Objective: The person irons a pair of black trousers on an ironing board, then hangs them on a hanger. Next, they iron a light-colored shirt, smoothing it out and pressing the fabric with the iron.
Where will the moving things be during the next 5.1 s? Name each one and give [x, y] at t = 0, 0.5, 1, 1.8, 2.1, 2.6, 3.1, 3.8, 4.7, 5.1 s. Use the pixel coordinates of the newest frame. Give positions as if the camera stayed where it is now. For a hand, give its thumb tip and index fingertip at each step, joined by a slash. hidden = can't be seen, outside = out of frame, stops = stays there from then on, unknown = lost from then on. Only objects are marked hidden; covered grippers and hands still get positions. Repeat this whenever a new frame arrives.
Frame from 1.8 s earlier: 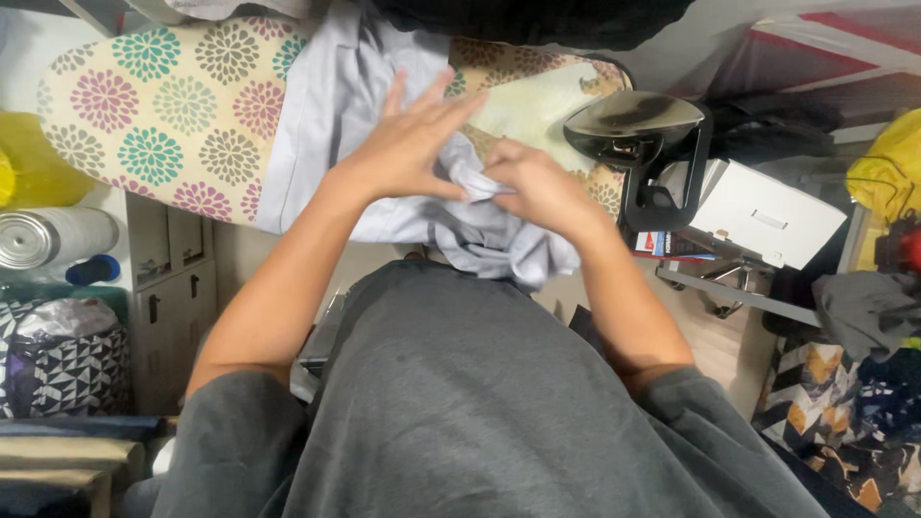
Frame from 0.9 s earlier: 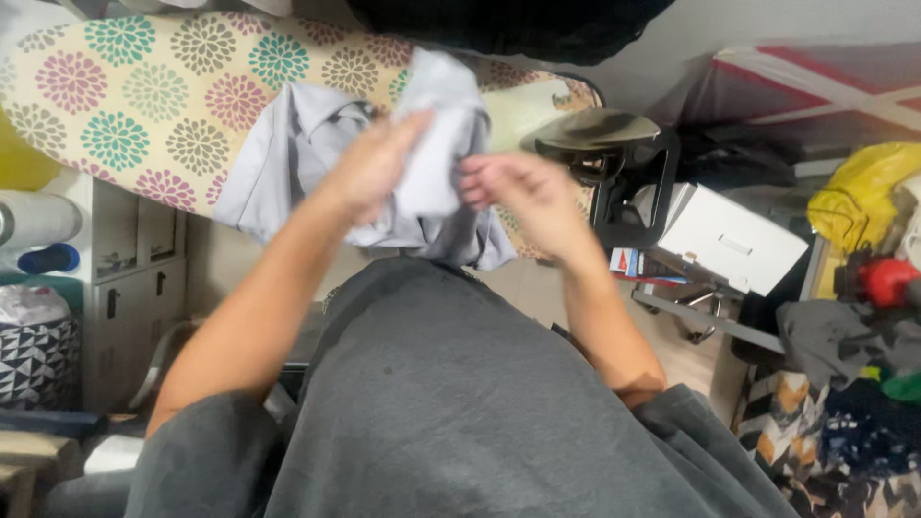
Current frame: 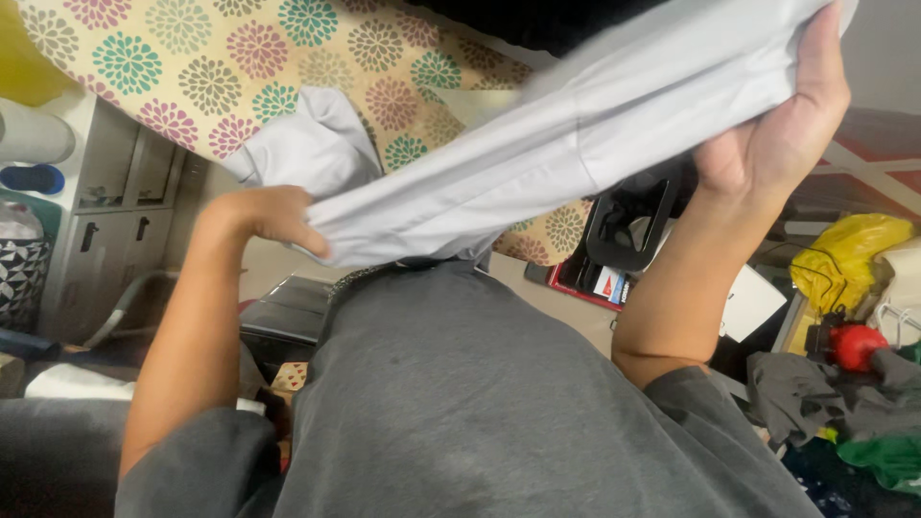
light lavender-gray shirt: [482, 173] [380, 159] [414, 147] [403, 135] [440, 158] [356, 131] [398, 142] [371, 182] [389, 199] [402, 193]
left hand: [321, 256]/[301, 230] [331, 225]/[341, 167] [306, 206]/[291, 191] [389, 155]/[422, 137] [473, 220]/[498, 192] [126, 111]/[116, 72] [367, 160]/[332, 69] [311, 209]/[298, 199] [353, 191]/[354, 184] [367, 207]/[346, 197]
right hand: [829, 14]/outside [435, 196]/[442, 84] outside [416, 141]/[385, 132] [411, 151]/[383, 141] [618, 43]/[641, 5] [459, 91]/[461, 59] [441, 189]/[439, 189] [402, 173]/[402, 174] [436, 151]/[431, 152]

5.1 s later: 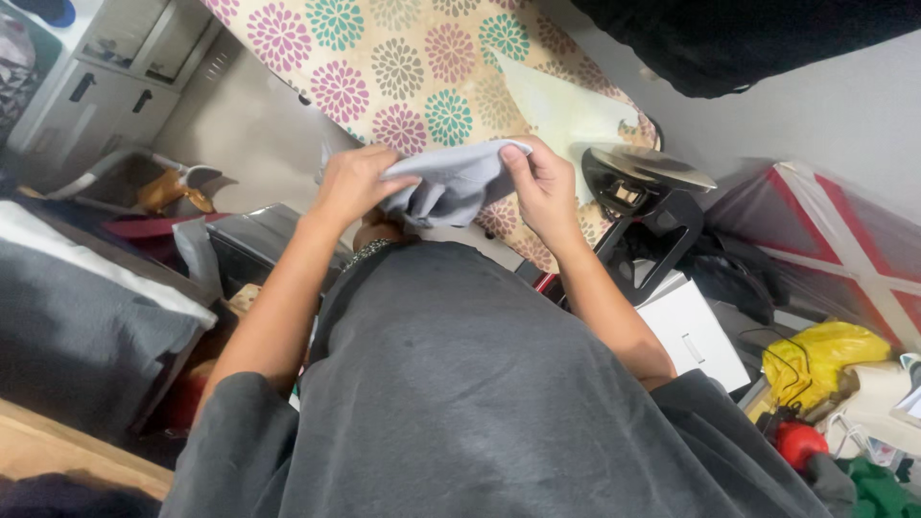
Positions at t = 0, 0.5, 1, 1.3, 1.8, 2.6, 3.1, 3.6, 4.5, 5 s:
light lavender-gray shirt: [453, 180] [400, 187] [361, 108] [389, 71] [372, 49] [355, 52] [345, 68] [355, 88] [338, 83] [319, 68]
black and steel clothes iron: [643, 180] [643, 180] [643, 180] [643, 180] [643, 180] [643, 180] [598, 148] [429, 91] outside [334, 7]
left hand: [411, 181]/[392, 163] [252, 157]/[256, 144] outside outside outside [395, 47]/[413, 17] [395, 30]/outside [353, 3]/outside outside outside
right hand: [508, 152]/[499, 150] [518, 174]/[504, 175] [511, 180]/[501, 178] [556, 106]/[545, 114] [429, 77]/[438, 52] [530, 197]/[557, 205] [599, 169]/[614, 164] [420, 89]/[440, 69] outside [326, 2]/outside

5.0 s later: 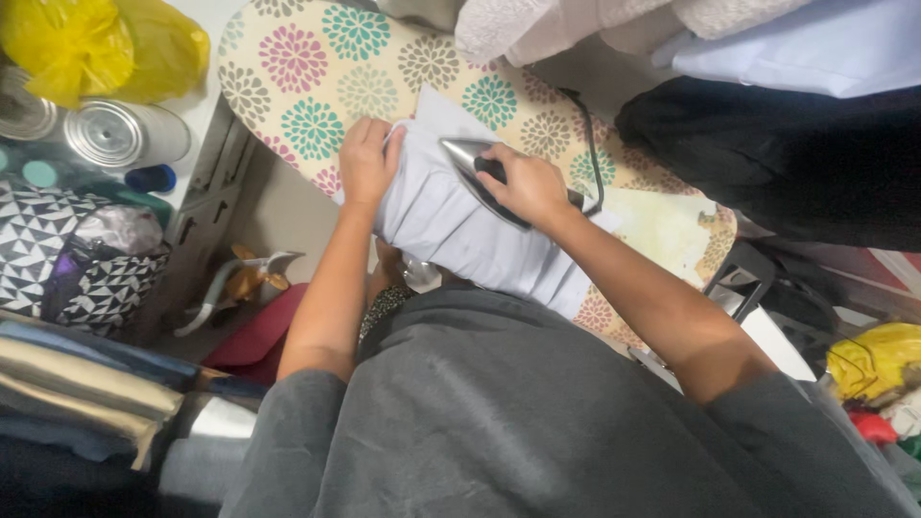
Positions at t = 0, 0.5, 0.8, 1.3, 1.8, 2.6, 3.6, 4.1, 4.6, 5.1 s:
black and steel clothes iron: [489, 178] [426, 121] [464, 163] [447, 134] [427, 116] [427, 125] [493, 175] [568, 237] [548, 213] [524, 193]
left hand: [400, 129]/[388, 135] [393, 125]/[383, 138] [391, 123]/[385, 134] [389, 123]/[381, 133] [389, 125]/[382, 134] [386, 121]/[379, 130] [396, 124]/[380, 128] [407, 115]/[385, 121] [398, 109]/[385, 119] [396, 111]/[383, 123]
right hand: [477, 172]/[486, 152] [418, 116]/[426, 94] [448, 161]/[460, 141] [439, 130]/[445, 115] [416, 104]/[430, 87] [419, 115]/[433, 98] [484, 175]/[492, 156] [554, 242]/[564, 227] [531, 209]/[541, 195] [511, 188]/[523, 173]

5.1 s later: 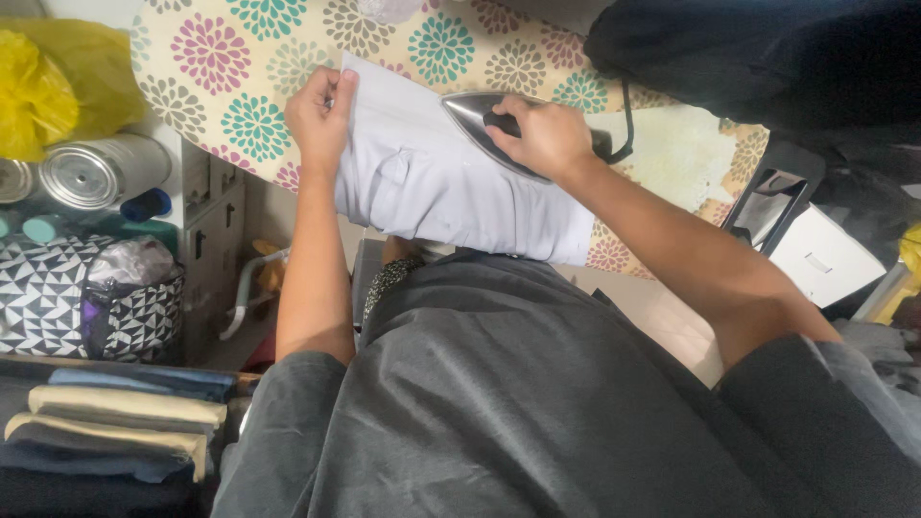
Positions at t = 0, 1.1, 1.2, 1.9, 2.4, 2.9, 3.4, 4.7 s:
black and steel clothes iron: [507, 132] [458, 130] [425, 117] [369, 94] [469, 144] [552, 199] [539, 144] [554, 159]
left hand: [350, 75]/[342, 92] [343, 110]/[334, 112] [338, 112]/[320, 94] [330, 117]/[313, 111] [334, 126]/[348, 110] [391, 126]/[340, 91] [399, 133]/[395, 114] [411, 131]/[374, 103]
right hand: [492, 130]/[502, 110] [436, 136]/[444, 115] [410, 121]/[421, 101] [355, 91]/[371, 70] [442, 144]/[455, 122] [523, 197]/[534, 177] [513, 131]/[530, 115] [508, 144]/[519, 134]

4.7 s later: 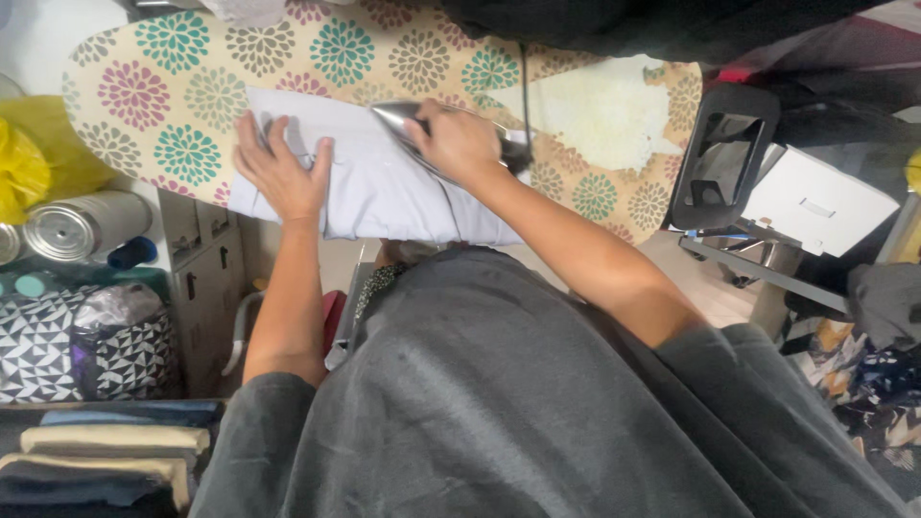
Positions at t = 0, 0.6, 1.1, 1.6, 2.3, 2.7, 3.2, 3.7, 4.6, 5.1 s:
light lavender-gray shirt: [377, 173] [418, 173] [454, 186] [517, 181] [565, 221] [627, 208] [504, 138] [453, 164] [445, 174] [487, 180]
black and steel clothes iron: [439, 137] [595, 173] [696, 135] [716, 120] stops
left hand: [328, 141]/[282, 121] [322, 157]/[281, 150] [391, 149]/[395, 130] [533, 128]/[521, 100] [526, 224]/[544, 174] [498, 218]/[493, 208] [370, 42]/[348, 16] [330, 107]/[303, 82] [309, 88]/[303, 88] [280, 96]/[270, 96]
right hand: [414, 134]/[429, 123] [591, 159]/[608, 158] [734, 147]/[713, 148] [689, 193]/[669, 191] [622, 200]/[621, 156] [728, 200]/[753, 162] [668, 161]/[694, 126] [578, 146]/[587, 121] [615, 205]/[623, 192] [673, 218]/[681, 222]

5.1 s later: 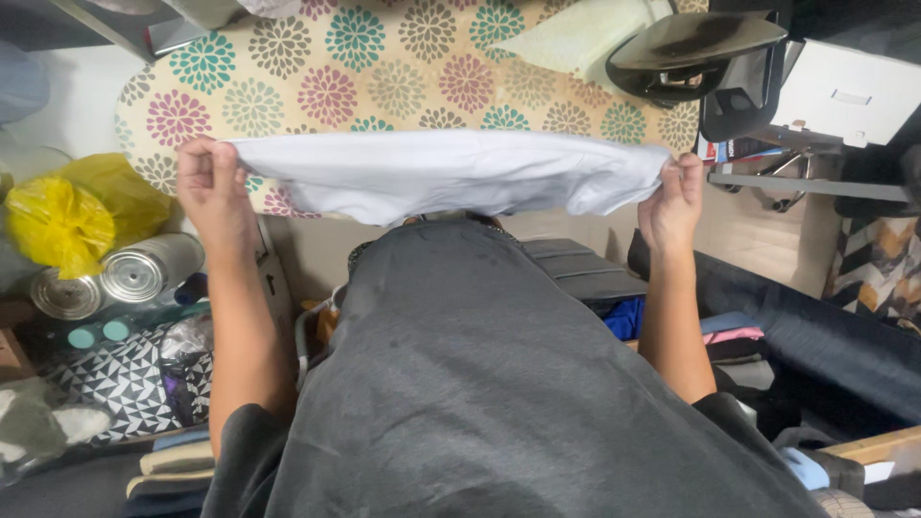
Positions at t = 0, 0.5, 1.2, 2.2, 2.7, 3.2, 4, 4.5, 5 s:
light lavender-gray shirt: [446, 173] [432, 127] [407, 92] [400, 106] [414, 109] [438, 116] [418, 131] [421, 161] [397, 157]
black and steel clothes iron: [688, 58] [688, 58] [688, 58] [688, 58] [688, 58] [688, 58] [624, 32] [392, 97] [298, 105]
left hand: [225, 143]/[216, 146] [168, 101]/[165, 107] [196, 20]/[190, 28] [384, 100]/[384, 60] [396, 87]/[392, 50] [439, 93]/[417, 47] [405, 103]/[385, 62] [259, 117]/[199, 120] [248, 132]/[231, 135]
right hand: [660, 164]/[668, 166] [650, 18]/[650, 23] [412, 61]/[408, 36] [467, 91]/[501, 46] [515, 99]/[515, 57] [494, 109]/[488, 87] [655, 46]/[658, 36] [390, 78]/[367, 53] [274, 96]/[275, 68]

